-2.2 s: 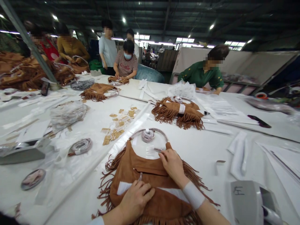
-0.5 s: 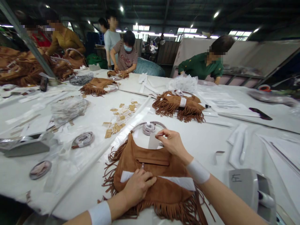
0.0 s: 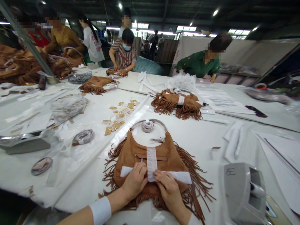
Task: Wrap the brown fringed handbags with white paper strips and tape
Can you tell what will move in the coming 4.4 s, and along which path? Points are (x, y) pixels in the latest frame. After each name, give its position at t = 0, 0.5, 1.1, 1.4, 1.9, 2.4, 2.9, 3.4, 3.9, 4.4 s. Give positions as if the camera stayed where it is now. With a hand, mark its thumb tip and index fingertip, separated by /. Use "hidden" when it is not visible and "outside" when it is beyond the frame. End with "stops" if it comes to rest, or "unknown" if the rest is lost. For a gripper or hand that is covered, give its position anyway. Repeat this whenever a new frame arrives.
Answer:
translucent white paper strip: (151, 164) (152, 161) (152, 156) (153, 133) (149, 126) (151, 164) (151, 165) (149, 161) (151, 169) (151, 173)
left hand: (145, 175)/(149, 172) (150, 182)/(155, 178) (147, 175)/(151, 167) (146, 176)/(153, 171) (147, 175)/(153, 170) (145, 174)/(151, 170) (148, 196)/(156, 184) (150, 200)/(155, 181) (149, 195)/(155, 183) (150, 192)/(156, 182)
right hand: (158, 179)/(152, 178) (159, 172)/(156, 172) (159, 163)/(156, 165) (157, 127)/(157, 130) (151, 118)/(152, 121) (158, 183)/(153, 186) (157, 182)/(153, 184) (154, 173)/(149, 164) (161, 214)/(158, 213) outside

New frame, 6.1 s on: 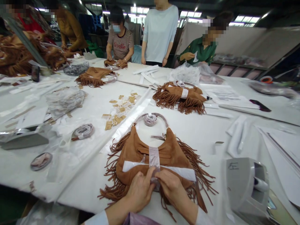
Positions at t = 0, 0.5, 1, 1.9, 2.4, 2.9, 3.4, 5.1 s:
translucent white paper strip: (154, 160) (155, 157) (155, 154) (155, 157) (154, 159) (154, 163) (154, 164) (153, 168)
small piece of clear tape: hidden hidden hidden hidden hidden hidden (288, 217) (150, 161)

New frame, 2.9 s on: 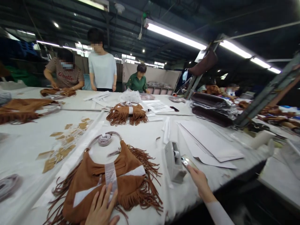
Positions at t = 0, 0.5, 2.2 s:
small piece of clear tape: hidden (181, 162) (104, 176)
left hand: (112, 209)/(117, 191) (113, 209)/(117, 191) (118, 211)/(114, 184)
right hand: (187, 162)/(186, 167) (184, 165)/(183, 168) (105, 175)/(109, 172)

